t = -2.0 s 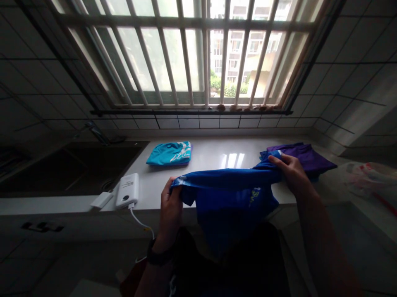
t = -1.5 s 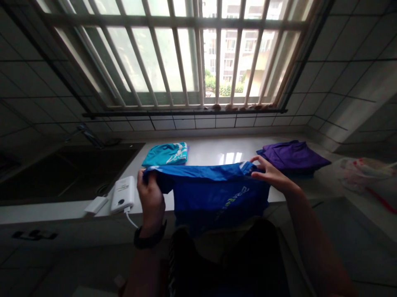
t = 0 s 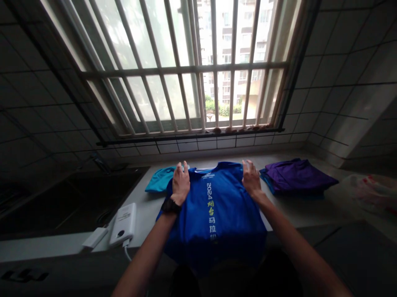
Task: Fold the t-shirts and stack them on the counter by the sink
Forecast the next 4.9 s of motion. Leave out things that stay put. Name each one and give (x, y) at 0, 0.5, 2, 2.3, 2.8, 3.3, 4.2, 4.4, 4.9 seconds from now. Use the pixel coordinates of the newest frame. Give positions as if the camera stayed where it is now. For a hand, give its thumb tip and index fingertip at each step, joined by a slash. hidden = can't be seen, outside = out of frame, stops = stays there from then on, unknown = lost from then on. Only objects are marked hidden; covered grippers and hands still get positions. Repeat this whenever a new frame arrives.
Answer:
blue marathon t-shirt: (215, 214) (216, 215) (204, 225) (195, 231) (215, 241) (221, 214) (222, 213) (222, 214) (225, 216)
left hand: (184, 176)/(187, 165) (202, 201)/(203, 191) (209, 209)/(213, 199) (238, 234)/(225, 206) (200, 215)/(206, 217) (184, 173)/(190, 171) (163, 195)/(169, 190) (202, 194)/(205, 189) (211, 200)/(211, 189)
right hand: (245, 176)/(241, 164) (243, 194)/(246, 185) (224, 216)/(229, 216) (222, 215)/(225, 219) (241, 241)/(233, 237) (259, 170)/(248, 163) (236, 196)/(237, 189) (237, 196)/(237, 188) (247, 195)/(245, 190)

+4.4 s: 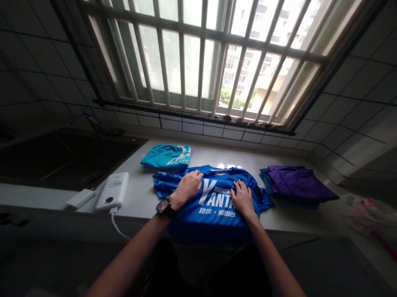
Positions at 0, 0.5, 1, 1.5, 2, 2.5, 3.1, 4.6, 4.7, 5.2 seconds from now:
left hand: (198, 179)/(202, 175) (206, 187)/(207, 177) (206, 186)/(205, 178) (204, 181)/(201, 172) stops
right hand: (232, 189)/(234, 182) (243, 191)/(241, 185) (235, 197)/(235, 188) (218, 189)/(220, 177) (245, 181)/(246, 176) (260, 178)/(259, 179) (261, 189)/(260, 181) (262, 192)/(260, 190) (261, 188)/(259, 187) (267, 194)/(268, 197)

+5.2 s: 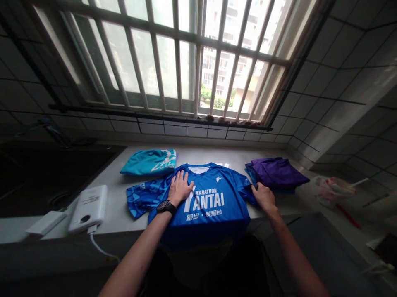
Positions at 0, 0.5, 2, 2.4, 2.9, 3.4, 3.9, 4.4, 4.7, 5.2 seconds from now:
blue marathon t-shirt: (202, 205) (202, 205) (197, 207) (199, 205) (208, 206) (207, 206) (201, 197) (203, 204) (207, 203) (206, 202)
left hand: (191, 181)/(187, 172) (191, 181)/(187, 172) (142, 189)/(133, 186) (159, 177)/(151, 179) (201, 202)/(202, 192) (180, 180)/(174, 178) (189, 146)/(191, 144) (156, 233)/(167, 226) (173, 206)/(183, 202) (151, 227)/(160, 223)
right hand: (253, 186)/(254, 188) (250, 167)/(251, 180) (217, 190)/(217, 181) (218, 190)/(216, 181) (217, 190)/(216, 181) (229, 174)/(232, 168) (212, 148)/(214, 148) (239, 223)/(234, 220) (238, 199)/(232, 196) (249, 224)/(244, 220)

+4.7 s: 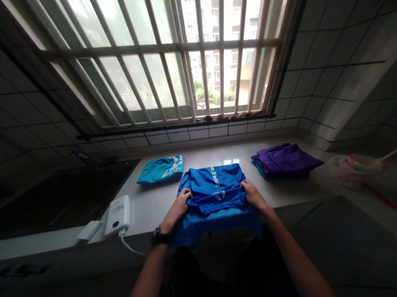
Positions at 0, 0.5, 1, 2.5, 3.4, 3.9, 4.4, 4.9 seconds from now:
blue marathon t-shirt: (216, 200) (213, 199) (213, 198) (212, 191) (214, 198) (209, 187) (208, 185) (215, 198)
left hand: (185, 205)/(193, 201) (168, 226)/(175, 222) (189, 213)/(191, 201) (196, 213)/(193, 199) (186, 233)/(197, 225) (187, 179)/(182, 168) (198, 199)/(194, 189) (210, 228)/(212, 207)
right hand: (247, 192)/(240, 190) (260, 215)/(254, 212) (247, 201)/(245, 195) (223, 199)/(222, 188) (241, 224)/(225, 218) (234, 176)/(231, 164) (226, 191)/(219, 183) (232, 192)/(217, 187)

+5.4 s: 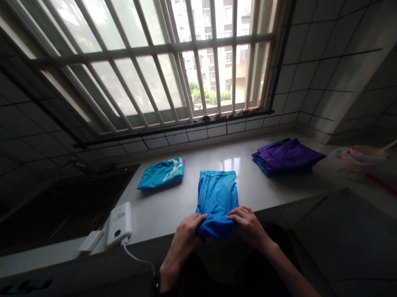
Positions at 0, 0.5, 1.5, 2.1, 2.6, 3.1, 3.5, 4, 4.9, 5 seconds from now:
blue marathon t-shirt: (218, 202) (219, 191) (164, 168) stops
purple t-shirt: (288, 154) (288, 154) (288, 154) (288, 154) (288, 154) (288, 154) (286, 153) (227, 138) (220, 197) (220, 203)
left hand: (196, 228)/(209, 216) (208, 191)/(201, 186) (157, 162)/(150, 155) unknown
right hand: (236, 220)/(226, 218) (234, 184)/(234, 176) (232, 186)/(230, 179) (233, 185)/(231, 179) (234, 185)/(231, 181) (264, 153)/(267, 148) (269, 156)/(271, 158) (255, 104)/(252, 110) (221, 205)/(220, 207) (223, 200)/(223, 205)

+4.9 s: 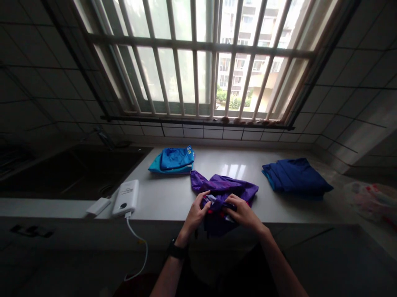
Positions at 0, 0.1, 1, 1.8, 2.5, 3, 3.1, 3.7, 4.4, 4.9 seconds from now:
purple t-shirt: (225, 198) (224, 204) (223, 216) (211, 230) (219, 229) (217, 226) (214, 228) (217, 224) (221, 203) (218, 200)
left hand: (210, 202)/(210, 192) (209, 200)/(209, 190) (200, 205)/(207, 199) (201, 206)/(205, 206) (213, 212)/(216, 208) (208, 196)/(213, 195) (209, 192)/(213, 191) (187, 180)/(186, 188) (212, 185)/(212, 176) (208, 190)/(203, 180)
right hand: (224, 207)/(222, 208) (228, 202)/(226, 207) (222, 217)/(221, 218) (236, 217)/(233, 205) (235, 210)/(244, 216) (229, 230)/(225, 214) (226, 249)/(218, 219) (250, 196)/(256, 203) (239, 180)/(242, 171) (230, 182)/(235, 174)

